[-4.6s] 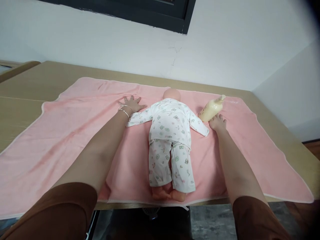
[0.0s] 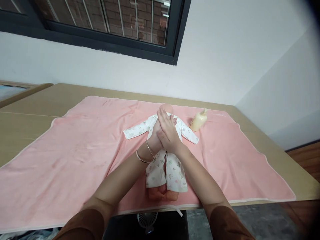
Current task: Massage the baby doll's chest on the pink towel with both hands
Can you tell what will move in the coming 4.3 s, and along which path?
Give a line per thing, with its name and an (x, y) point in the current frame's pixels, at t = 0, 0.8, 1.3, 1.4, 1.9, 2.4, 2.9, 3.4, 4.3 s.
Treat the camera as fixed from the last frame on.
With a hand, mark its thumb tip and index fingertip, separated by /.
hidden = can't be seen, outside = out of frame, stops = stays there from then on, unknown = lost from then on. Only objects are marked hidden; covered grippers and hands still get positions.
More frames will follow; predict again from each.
right hand: (157, 128)/(157, 108) (160, 125)/(159, 118) (161, 127)/(160, 119) (162, 125)/(159, 118) (165, 120)/(168, 122) (169, 119)/(170, 121) (169, 120)/(171, 120) stops

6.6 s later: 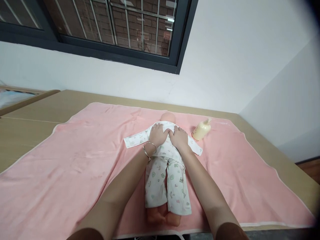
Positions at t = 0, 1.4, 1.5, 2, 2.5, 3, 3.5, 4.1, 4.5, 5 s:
left hand: (168, 129)/(164, 125) (167, 129)/(163, 126) (167, 129)/(164, 127) (166, 129)/(164, 126) (167, 130)/(165, 125) (167, 130)/(165, 125) (166, 128)/(164, 124) (160, 124)/(164, 124) (161, 124)/(164, 125) (182, 112)/(194, 116)

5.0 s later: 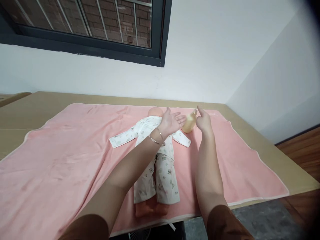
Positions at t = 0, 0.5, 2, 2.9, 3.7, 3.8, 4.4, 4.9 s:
left hand: (166, 107)/(179, 109) (172, 110)/(185, 114) (154, 115)/(160, 102) (143, 116)/(150, 119) (148, 121)/(151, 119) (149, 121)/(151, 119) (151, 122)/(153, 121) (154, 126)/(151, 121)
right hand: (197, 116)/(196, 105) (195, 118)/(191, 110) unknown

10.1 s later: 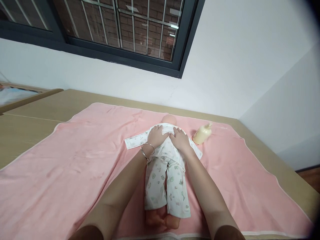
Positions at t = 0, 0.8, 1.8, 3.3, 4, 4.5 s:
left hand: (167, 133)/(165, 127) (169, 133)/(166, 129) (168, 133)/(164, 127) (159, 123)/(163, 124) (166, 119)/(172, 120) (192, 123)/(203, 126)
right hand: (172, 133)/(173, 128) (172, 133)/(174, 130) (172, 132)/(173, 132) (163, 136)/(166, 126) (201, 121)/(208, 110) (206, 125)/(201, 123)

